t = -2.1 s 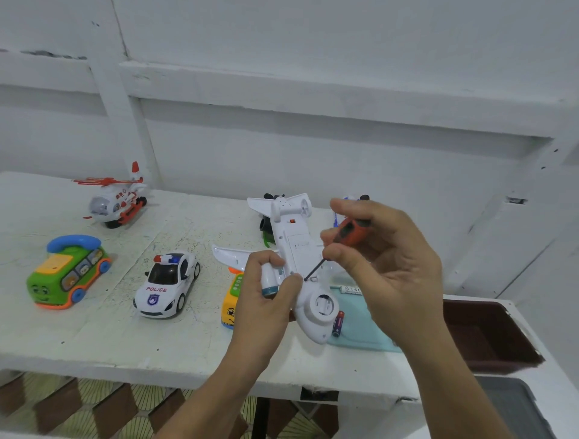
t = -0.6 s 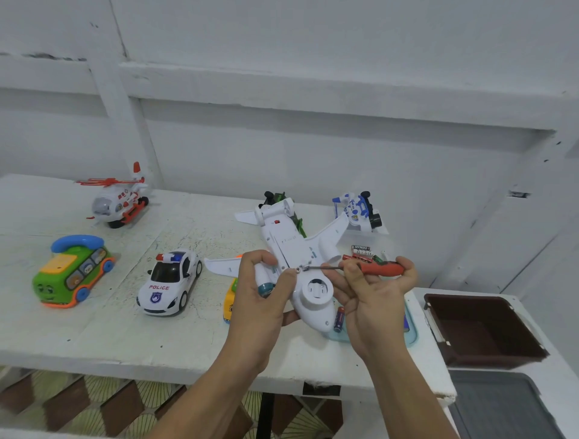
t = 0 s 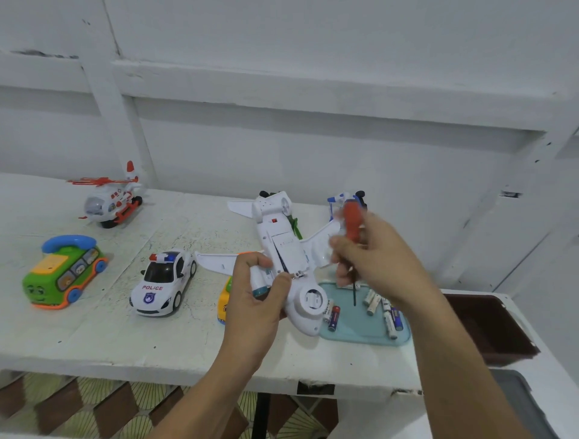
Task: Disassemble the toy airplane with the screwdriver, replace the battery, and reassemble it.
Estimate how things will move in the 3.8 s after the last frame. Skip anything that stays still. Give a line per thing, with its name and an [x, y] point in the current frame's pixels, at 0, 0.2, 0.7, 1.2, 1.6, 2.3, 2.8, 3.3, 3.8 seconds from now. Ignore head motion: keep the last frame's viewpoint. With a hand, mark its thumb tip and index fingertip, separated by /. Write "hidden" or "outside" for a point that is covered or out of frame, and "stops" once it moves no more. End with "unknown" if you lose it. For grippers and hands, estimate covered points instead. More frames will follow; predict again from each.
white toy airplane: [288, 257] [287, 257] [253, 252] [251, 234] [269, 225] [327, 213] [347, 206] [354, 210] [344, 212]
red-handled screwdriver: [353, 237] [320, 253] [337, 269] [310, 307] [336, 283] [376, 177] [386, 171] [400, 172] [400, 204]
white battery cover: [289, 251] [290, 252] [307, 263] [297, 323] stops
red and dark blue battery: hidden hidden [252, 250] [253, 234] [273, 228] [325, 219] [340, 212] [351, 216] [363, 241]
white printed battery: hidden hidden [258, 248] [257, 230] [276, 223] [331, 215] [349, 206] [346, 209] [344, 212]
left hand: [283, 273]/[273, 268] [285, 273]/[275, 269] [252, 265]/[242, 261] [249, 247]/[239, 239] [265, 238]/[256, 217] [320, 227]/[314, 194] [342, 216]/[336, 185] [349, 219]/[349, 190] [337, 222]/[334, 195]
right hand: [333, 236]/[332, 216] [297, 258]/[307, 266] [317, 269]/[321, 274] [305, 318]/[312, 322] [323, 274]/[323, 293] [357, 180]/[356, 179] [366, 175]/[367, 172] [385, 178]/[388, 177] [380, 209]/[384, 203]

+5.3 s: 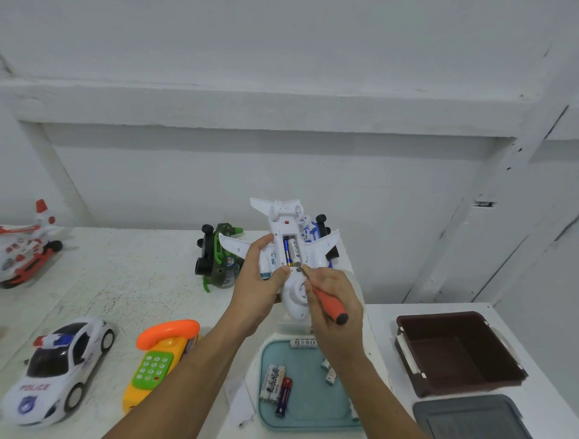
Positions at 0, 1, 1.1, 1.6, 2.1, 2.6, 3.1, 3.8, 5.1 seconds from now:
white toy airplane: [291, 255] [293, 261] [294, 260] [296, 262] [296, 262] [298, 258] [295, 257] [259, 247] [177, 304]
red-handled screwdriver: [326, 300] [345, 225] [338, 221] [320, 216] [331, 203] [326, 215] [321, 221] [335, 255] hidden
white printed battery: [295, 251] [323, 309] stops
blue and yellow battery: [288, 251] [289, 255] [290, 255] [292, 255] [295, 260] [299, 267] [334, 315] stops
left hand: [285, 266]/[278, 237] [286, 268]/[281, 237] [287, 269]/[281, 238] [288, 272]/[282, 241] [288, 272]/[284, 242] [290, 269]/[289, 236] [289, 267]/[290, 235] [252, 262]/[241, 233] [169, 316]/[155, 280]
right hand: [309, 287]/[308, 274] [323, 229]/[327, 226] [316, 225]/[324, 220] [305, 221]/[308, 221] [316, 219]/[320, 214] [311, 230]/[316, 224] [307, 238]/[312, 233] [326, 277]/[327, 274] [282, 343]/[281, 348]

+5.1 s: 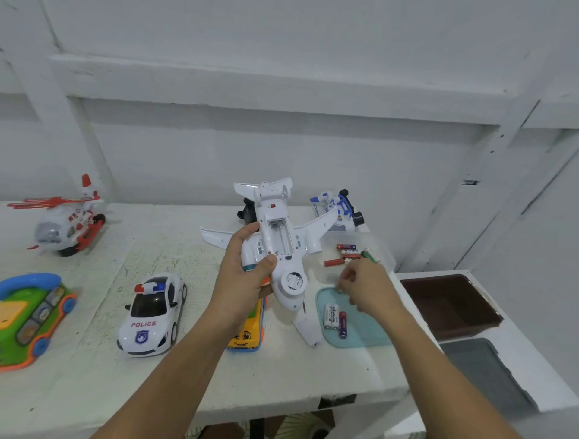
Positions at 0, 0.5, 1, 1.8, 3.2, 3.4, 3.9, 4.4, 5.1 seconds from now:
white toy airplane: [281, 243] [303, 255] [314, 263] [329, 262] [334, 254] [335, 254] [331, 253] [306, 252] [311, 255]
white battery: [335, 316] [336, 314] [362, 265] [341, 262] [333, 255] [333, 255] [328, 252] [303, 251] [307, 254]
white battery: [327, 316] [327, 316] [327, 316] [327, 316] [327, 316] [327, 316] [327, 316] [327, 316] [361, 267]
left hand: [272, 254]/[264, 224] [294, 268]/[289, 236] [304, 278]/[295, 244] [323, 279]/[318, 246] [331, 275]/[322, 240] [333, 274]/[320, 239] [328, 272]/[315, 237] [301, 272]/[291, 239] [305, 274]/[294, 241]
right hand: [342, 283]/[343, 285] [332, 313]/[332, 302] [373, 268]/[361, 260] [331, 261]/[333, 261] [346, 266]/[334, 257] [343, 270]/[331, 257] [342, 261]/[328, 259] [338, 305]/[336, 307] [362, 263]/[353, 257]

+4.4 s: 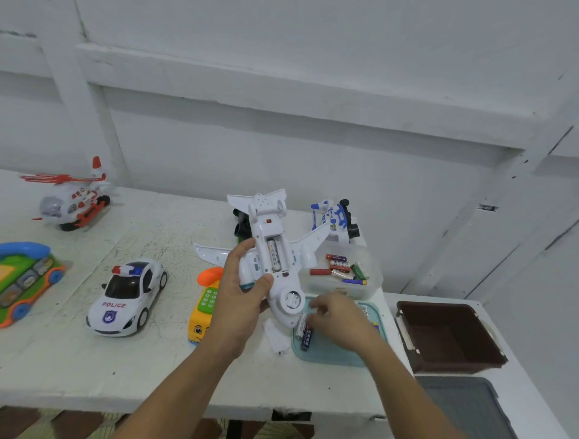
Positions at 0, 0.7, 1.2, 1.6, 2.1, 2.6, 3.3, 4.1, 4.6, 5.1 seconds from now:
white toy airplane: [276, 256] [281, 260] [293, 266] [292, 267] [295, 262] [295, 264] [296, 264] [295, 263] stops
white battery: [274, 254] [278, 258] [289, 264] hidden hidden hidden hidden hidden hidden hidden
white battery: [301, 327] [339, 280] [328, 247] [300, 250] [296, 264] [295, 262] [292, 262] [291, 260] [296, 261] [297, 259]
white battery: hidden hidden [328, 300] hidden hidden hidden hidden [355, 260] [306, 262] [304, 257]
left hand: [269, 276]/[261, 240] [273, 279]/[264, 243] [283, 286]/[276, 247] [284, 287]/[279, 246] [288, 286]/[282, 239] [290, 286]/[280, 244] [287, 285]/[276, 245] [286, 284]/[274, 244] [293, 284]/[283, 244] [294, 284]/[283, 244]
right hand: [309, 315]/[307, 318] [339, 275]/[331, 268] [314, 255]/[316, 234] [291, 251]/[299, 244] [306, 255]/[294, 241] [307, 256]/[304, 248] [333, 332]/[331, 313] [362, 261]/[374, 260] [305, 274]/[307, 259] [308, 268]/[303, 263]

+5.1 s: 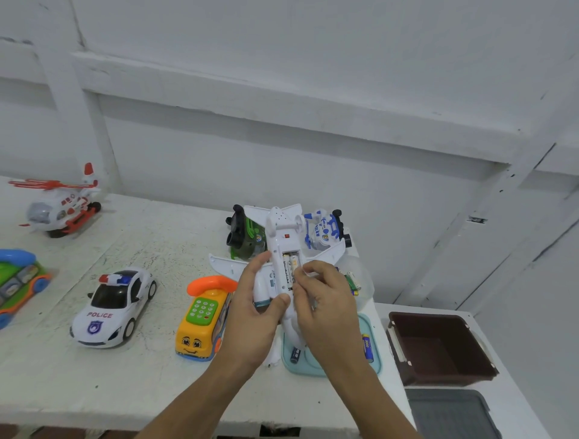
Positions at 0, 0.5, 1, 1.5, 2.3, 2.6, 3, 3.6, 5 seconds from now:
white toy airplane: [289, 271] [268, 265] [226, 254] [228, 258] [244, 265] [243, 265] [242, 264] [246, 267] [229, 245]
white battery cover: [274, 353] [274, 353] [259, 348] [256, 351] [258, 264] [241, 264] [238, 262] [243, 267] [224, 237]
white battery: [288, 270] [264, 262] [223, 251] [224, 255] [240, 263] hidden hidden hidden hidden
white battery: [295, 268] [273, 261] [231, 249] [233, 254] [249, 262] hidden hidden hidden hidden
left hand: [284, 295]/[274, 255] [262, 285]/[251, 247] [223, 273]/[204, 238] [223, 278]/[206, 240] [240, 284]/[226, 243] [242, 287]/[226, 244] [240, 287]/[224, 241] [245, 289]/[230, 247] [226, 256]/[209, 224]
right hand: [299, 279]/[294, 274] [307, 266]/[298, 262] [270, 337]/[281, 341] [266, 341]/[274, 346] [273, 264]/[277, 258] [256, 264]/[260, 260] [255, 260]/[258, 257] [255, 261]/[266, 266] [292, 245]/[287, 249]

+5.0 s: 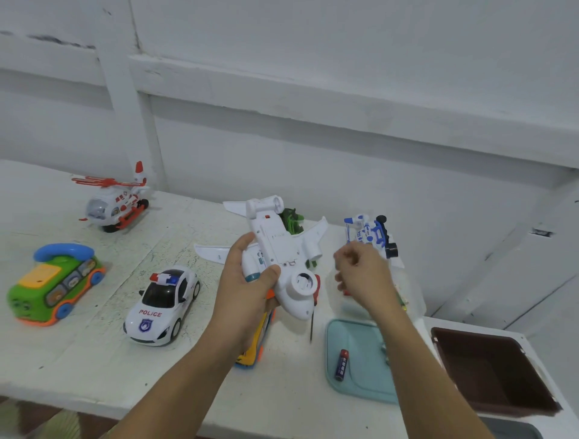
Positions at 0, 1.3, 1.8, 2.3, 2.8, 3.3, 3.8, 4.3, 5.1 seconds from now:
white toy airplane: [279, 253] [262, 252] [257, 254] [259, 256] [251, 260] [248, 262] [254, 260] [253, 263] [258, 259]
red-handled screwdriver: [316, 297] [284, 226] [260, 226] [215, 233] [206, 237] [214, 243] [214, 250] [221, 242] [251, 242]
white battery cover: [281, 248] [265, 247] [260, 250] [261, 252] [253, 255] [251, 257] [256, 255] [255, 257] [259, 254]
left hand: [275, 264]/[260, 231] [260, 262]/[240, 225] [255, 264]/[238, 226] [256, 268]/[239, 227] [248, 272]/[233, 231] [246, 273]/[229, 232] [249, 271]/[236, 229] [249, 273]/[235, 231] [254, 270]/[237, 229]
right hand: [341, 255]/[335, 259] [290, 238]/[328, 191] [274, 239]/[305, 196] [276, 204]/[284, 204] [281, 220]/[268, 204] [279, 219]/[273, 191] [269, 214]/[247, 200] [265, 229]/[262, 211] [270, 212]/[310, 238]

